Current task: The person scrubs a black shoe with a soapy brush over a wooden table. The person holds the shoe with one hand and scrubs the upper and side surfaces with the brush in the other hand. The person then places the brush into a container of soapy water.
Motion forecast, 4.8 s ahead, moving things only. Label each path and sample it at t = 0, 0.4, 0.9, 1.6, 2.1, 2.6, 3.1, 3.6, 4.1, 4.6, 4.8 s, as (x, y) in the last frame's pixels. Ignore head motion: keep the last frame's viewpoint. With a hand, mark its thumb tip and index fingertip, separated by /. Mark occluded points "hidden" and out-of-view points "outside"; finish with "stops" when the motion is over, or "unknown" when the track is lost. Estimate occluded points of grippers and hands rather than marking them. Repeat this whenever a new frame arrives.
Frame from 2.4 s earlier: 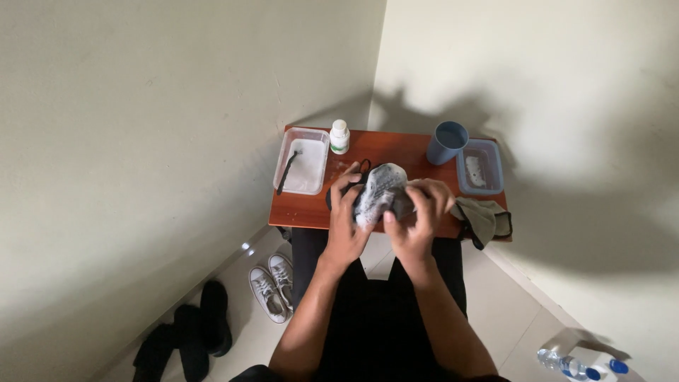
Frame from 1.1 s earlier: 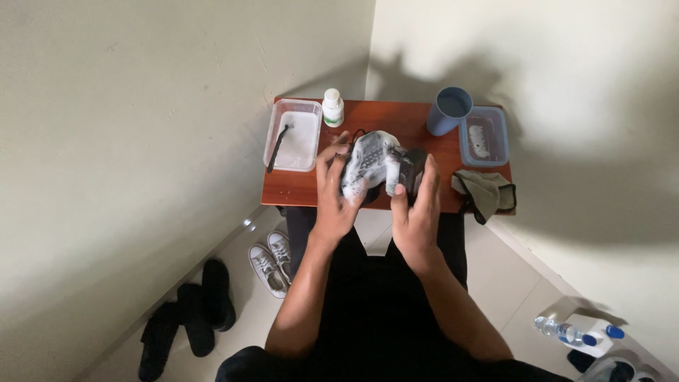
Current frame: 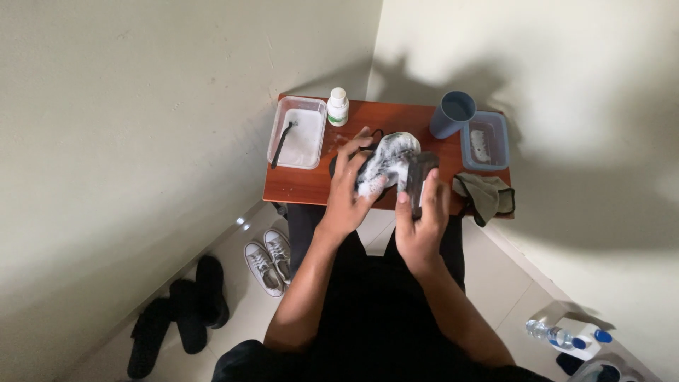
black shoe: (380, 166) (380, 166) (382, 170) (387, 174) (385, 174) (392, 176) (391, 173) (391, 175) (386, 173) (389, 172) (393, 174)
dark rectangular scrub brush: (418, 178) (412, 181) (405, 190) (432, 190) (426, 184) (428, 196) (429, 171) (421, 189) (430, 189) (421, 190) (440, 174)
left hand: (384, 179)/(376, 152) (384, 179)/(377, 153) (385, 188)/(379, 156) (393, 192)/(386, 159) (389, 190)/(381, 160) (396, 193)/(390, 164) (398, 193)/(391, 161) (399, 195)/(392, 162) (389, 193)/(381, 162) (396, 192)/(384, 162) (400, 195)/(390, 165)
right hand: (404, 195)/(434, 166) (397, 196)/(428, 168) (393, 203)/(423, 175) (419, 206)/(451, 177) (407, 204)/(445, 178) (408, 213)/(450, 197) (408, 188)/(450, 166) (405, 202)/(436, 177) (416, 207)/(449, 178) (405, 207)/(441, 185) (417, 191)/(459, 169)

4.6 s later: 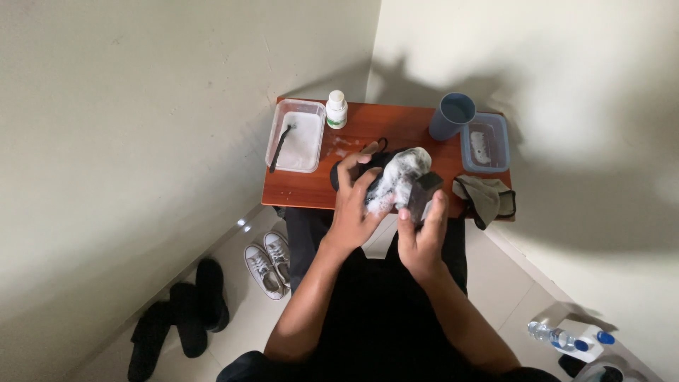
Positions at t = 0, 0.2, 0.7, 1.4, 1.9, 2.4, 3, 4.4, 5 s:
dark rectangular scrub brush: (420, 194) (439, 178) (449, 169) (438, 185) (437, 179) (432, 188) (421, 181) (432, 176) (417, 199)
right hand: (404, 211)/(440, 189) (416, 195)/(458, 172) (428, 191)/(471, 162) (412, 198)/(458, 184) (418, 196)/(459, 172) (414, 202)/(452, 177) (404, 196)/(439, 169) (417, 198)/(451, 164) (399, 214)/(436, 193)

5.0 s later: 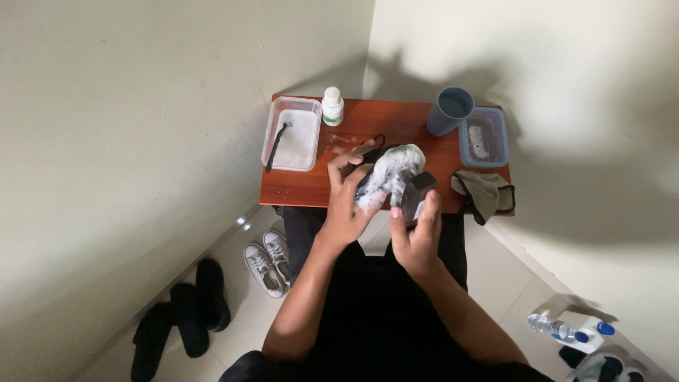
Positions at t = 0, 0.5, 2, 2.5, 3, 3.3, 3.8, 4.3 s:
black shoe: (382, 174) (381, 169) (385, 169) (385, 170) (382, 180) (380, 180) (375, 178) (371, 166)
dark rectangular scrub brush: (414, 195) (411, 193) (427, 175) (485, 181) (502, 185) (488, 186) (459, 152) (311, 124)
left hand: (385, 196)/(375, 166) (384, 189)/(373, 159) (394, 184)/(381, 163) (437, 170)/(431, 166) (426, 171)/(441, 156) (426, 177)/(439, 163) (424, 171)/(419, 155) (281, 139)/(276, 134)
right hand: (396, 211)/(433, 189) (393, 208)/(430, 185) (411, 195)/(447, 168) (479, 185)/(513, 173) (497, 189)/(527, 182) (485, 190)/(513, 183) (469, 161)/(463, 146) (307, 133)/(322, 107)

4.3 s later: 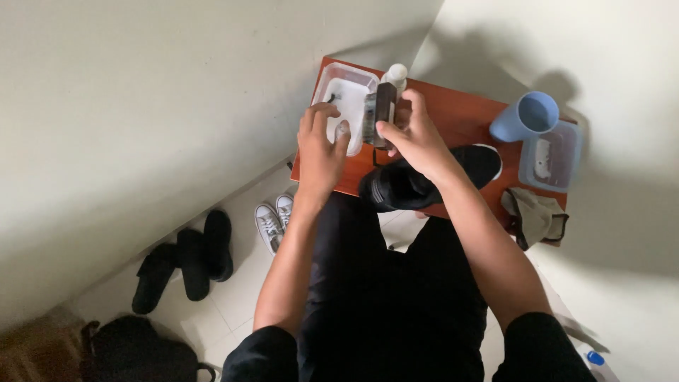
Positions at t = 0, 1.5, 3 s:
dark rectangular scrub brush: (380, 115) (355, 112) (355, 112)
left hand: (342, 124)/(338, 117) (349, 137)/(337, 126) (361, 137)/(338, 133)
right hand: (374, 125)/(397, 97) (380, 107)/(385, 109) (403, 125)/(405, 127)

